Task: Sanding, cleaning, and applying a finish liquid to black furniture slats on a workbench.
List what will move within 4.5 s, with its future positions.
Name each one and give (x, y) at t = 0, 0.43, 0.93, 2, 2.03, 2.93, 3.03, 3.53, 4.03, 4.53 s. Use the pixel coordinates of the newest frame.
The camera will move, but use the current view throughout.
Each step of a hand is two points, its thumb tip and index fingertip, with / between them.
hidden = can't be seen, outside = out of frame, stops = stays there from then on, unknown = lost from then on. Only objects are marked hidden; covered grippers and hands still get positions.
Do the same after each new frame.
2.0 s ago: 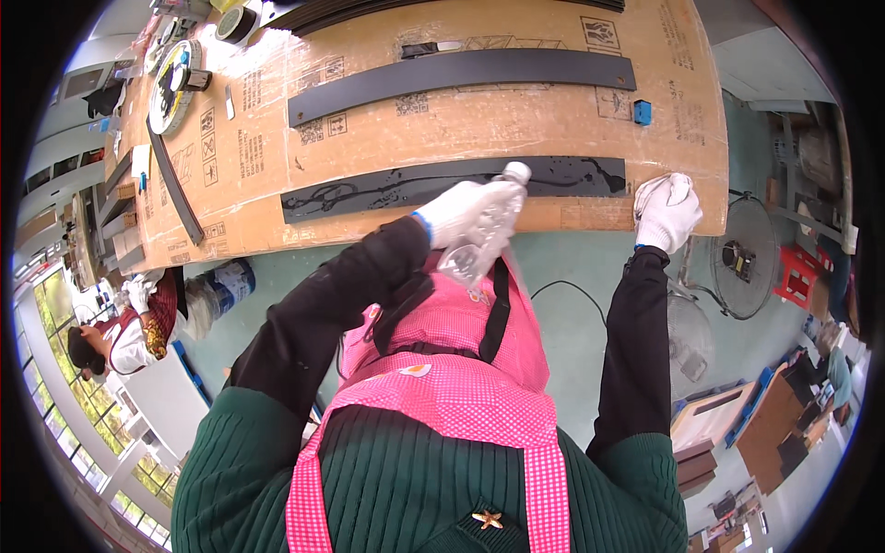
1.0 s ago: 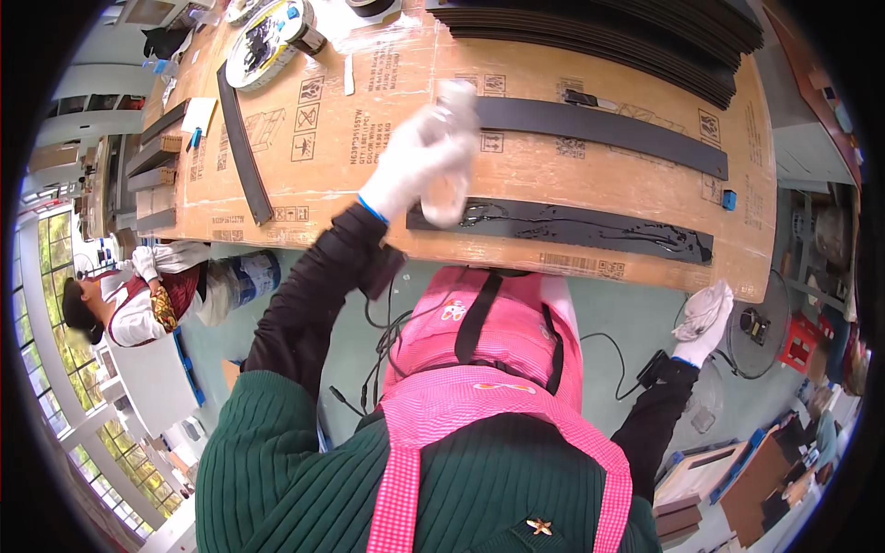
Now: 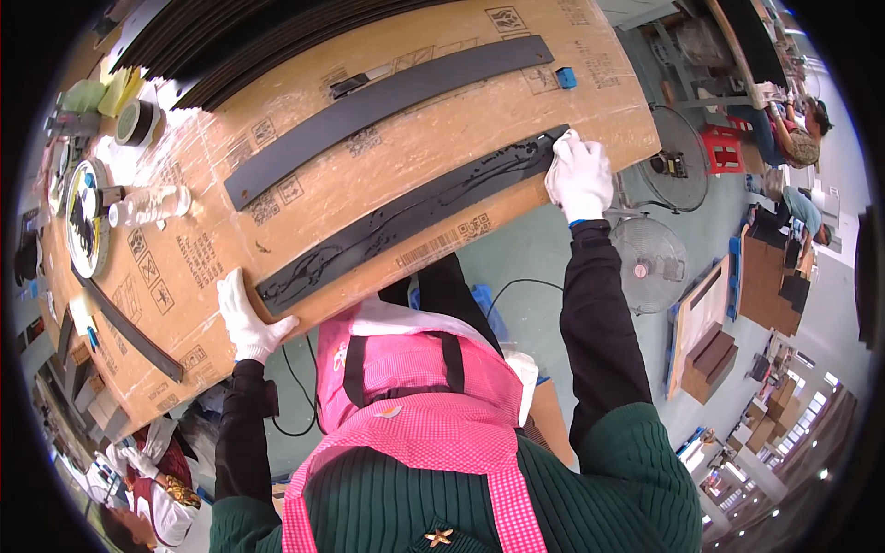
white wiping cloth: (559, 169) (566, 162) (568, 154) (565, 156) (567, 160) (559, 137) (560, 143) (564, 163) (564, 167) hidden
left hand: (283, 317)/(236, 273) (276, 318)/(252, 285) (377, 286)/(339, 234) (514, 197)/(503, 153) (512, 196)/(501, 152) unknown
right hand: (561, 156)/(571, 139) (568, 155)/(571, 135) (568, 145)/(573, 130) (565, 159)/(564, 155) (565, 167)/(565, 163) (558, 144)/(562, 138) (561, 149)/(563, 142) (567, 163)/(565, 152) (564, 169)/(565, 157) (531, 149)/(537, 147)

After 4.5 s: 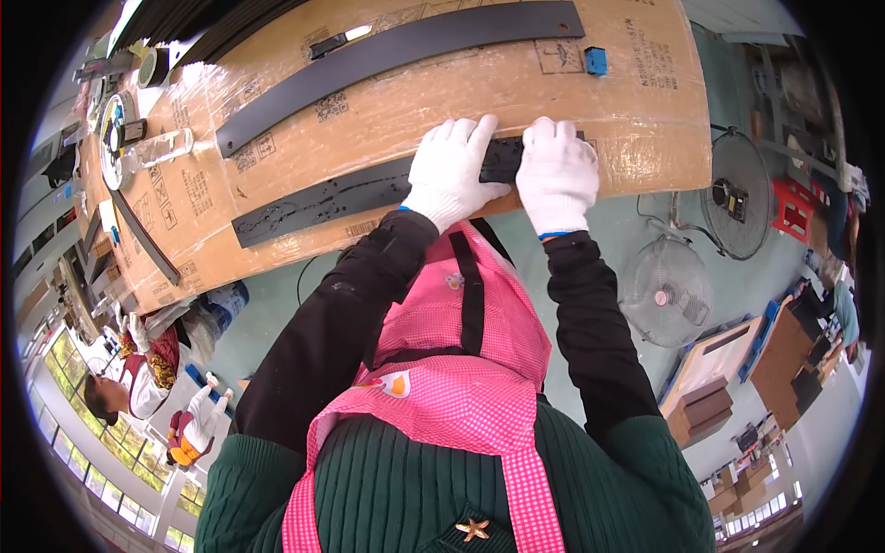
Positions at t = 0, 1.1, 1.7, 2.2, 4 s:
white wiping cloth: hidden (560, 192) hidden hidden (377, 219)
left hand: (501, 186)/(493, 118) (253, 258)/(220, 206) (263, 249)/(241, 204) (264, 250)/(248, 210) (263, 248)/(247, 212)
right hand: (529, 138)/(540, 137) (561, 136)/(579, 138) (360, 179)/(369, 177) (325, 194)/(334, 193) (365, 202)/(368, 207)

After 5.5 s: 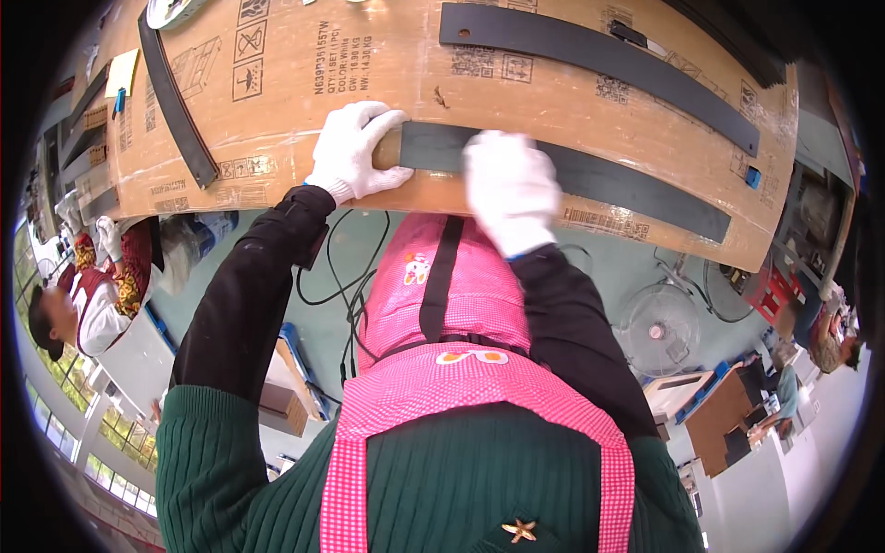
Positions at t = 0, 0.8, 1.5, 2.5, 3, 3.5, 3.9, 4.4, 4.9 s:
white wiping cloth: (477, 169) (482, 169) (480, 168) (511, 184) (561, 203) (582, 213) (415, 159) (432, 177) (453, 163)
long black furniture slat: (581, 173) (565, 173) (566, 172) (556, 161) (547, 160) (549, 160) (557, 169) stops
right hand: (502, 153)/(506, 159) (486, 148)/(494, 147) (484, 144)/(491, 142) (503, 153)/(512, 155) (550, 174)/(550, 168) (579, 184)/(581, 182) (410, 156)/(416, 150) (435, 169)/(444, 164) (449, 140)/(450, 130)

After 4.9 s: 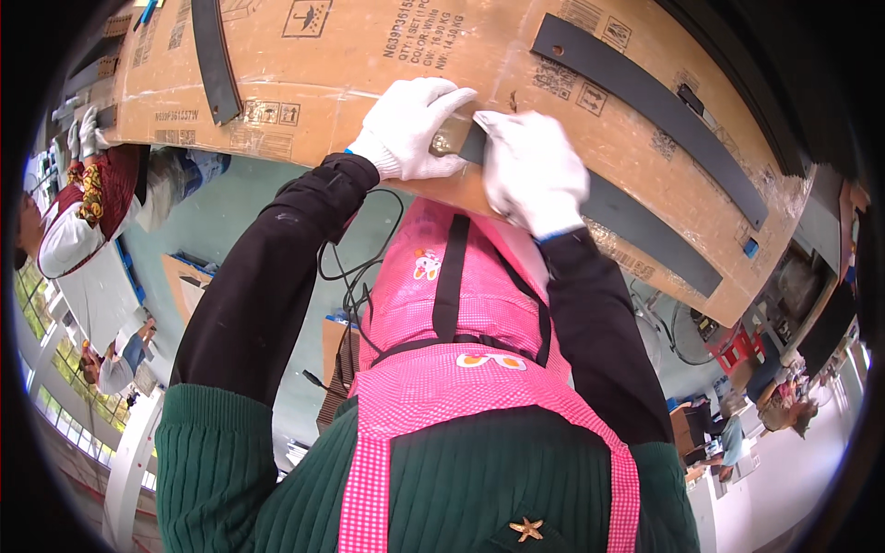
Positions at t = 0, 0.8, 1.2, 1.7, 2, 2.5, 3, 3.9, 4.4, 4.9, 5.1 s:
white wiping cloth: (498, 166) (528, 230) (587, 228) (648, 259) (545, 200) (481, 160) (544, 190) (578, 238) (601, 237) (610, 247) (517, 204)
long black furniture slat: (608, 207) (668, 254) (692, 273) (656, 246) (605, 220) (599, 217) (601, 218) (576, 209) (573, 213) (579, 214) (591, 221)
left hand: (454, 156)/(467, 93) (418, 97)/(418, 57) (607, 173)/(622, 159) (580, 225)/(606, 186) (473, 195)/(501, 147) (472, 192)/(493, 147) (471, 163)/(499, 144) (474, 164)/(497, 145) (477, 160)/(499, 144) (465, 156)/(490, 143) (474, 151)/(498, 140)
right hand: (501, 143)/(502, 132) (558, 222)/(557, 202) (602, 211)/(605, 202) (661, 249)/(661, 261) (556, 190)/(557, 197) (482, 180)/(483, 181) (552, 208)/(555, 206) (575, 209)/(579, 214) (595, 204)/(603, 207) (604, 217)/(604, 220) (519, 195)/(530, 192)

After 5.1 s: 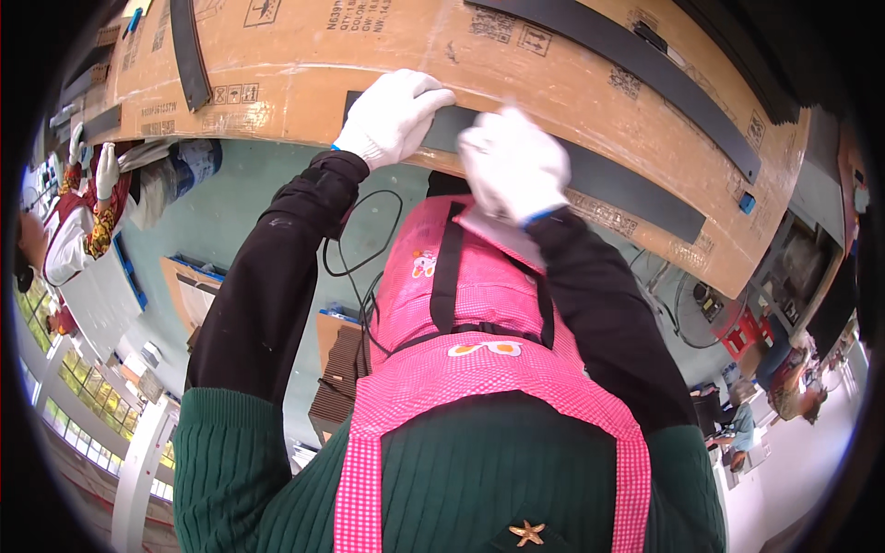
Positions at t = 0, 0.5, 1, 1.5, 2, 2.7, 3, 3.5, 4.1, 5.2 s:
white wiping cloth: (477, 163) (612, 219) (682, 267) (610, 198) (641, 217) (628, 212) (666, 228) (657, 224) (611, 198) (625, 209)
long black furniture slat: (542, 158) (543, 156) (558, 162) (566, 167) (571, 166) (574, 166) (573, 164) (574, 166) (573, 163) (581, 169)
left hand: (425, 112)/(447, 97) (419, 110)/(443, 98) (403, 108)/(429, 96) (577, 153)/(583, 145) stops
right hand: (478, 152)/(491, 151) (614, 204)/(617, 212) (696, 243)/(692, 250) (638, 179)/(643, 180) (667, 204)/(672, 205) (660, 195)/(665, 202) (699, 213)/(696, 218) (663, 217)/(679, 208) (639, 178)/(644, 177) (648, 195)/(654, 196)

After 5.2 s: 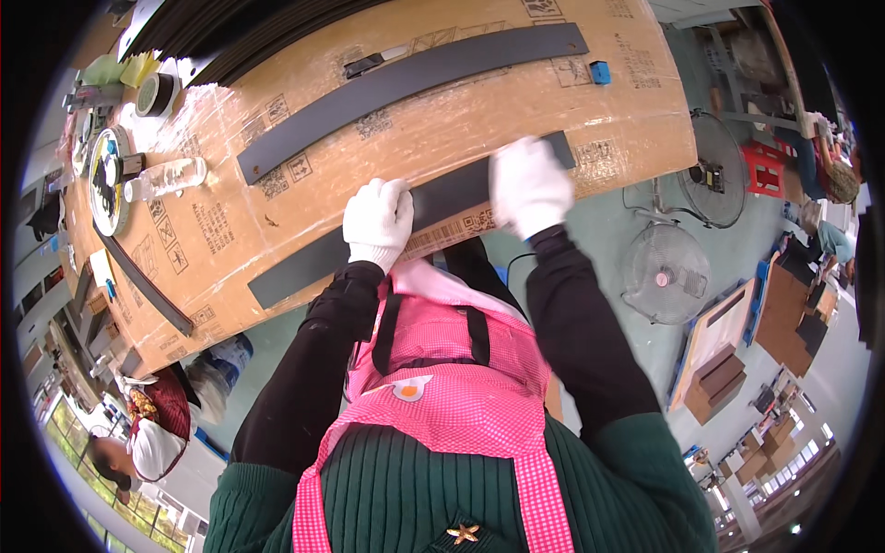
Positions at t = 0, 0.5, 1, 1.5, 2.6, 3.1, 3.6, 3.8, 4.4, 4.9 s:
white wiping cloth: (501, 194) (464, 203) (481, 197) (436, 259) (314, 319) (327, 266) (306, 290) (433, 217) (613, 212) (607, 246)
long black furniture slat: (420, 206) (413, 209) (406, 213) (392, 218) (365, 232) (347, 245) (376, 228) (398, 218) (426, 214) (490, 227)
left hand: (406, 195)/(404, 186) (403, 191)/(402, 174) (400, 185)/(399, 169) (239, 274)/(228, 261) (282, 304)/(258, 265) (283, 299)/(253, 253) (280, 303)/(242, 255) (278, 312)/(245, 261) (306, 306)/(276, 273) (378, 282)/(379, 276)
right hand: (508, 165)/(521, 158) (468, 176)/(474, 169) (474, 165)/(480, 164) (447, 232)/(441, 213) (309, 329)/(318, 328) (307, 241)/(318, 232) (301, 284)/(306, 277) (435, 190)/(450, 186) (635, 187)/(637, 187) (648, 236)/(646, 225)

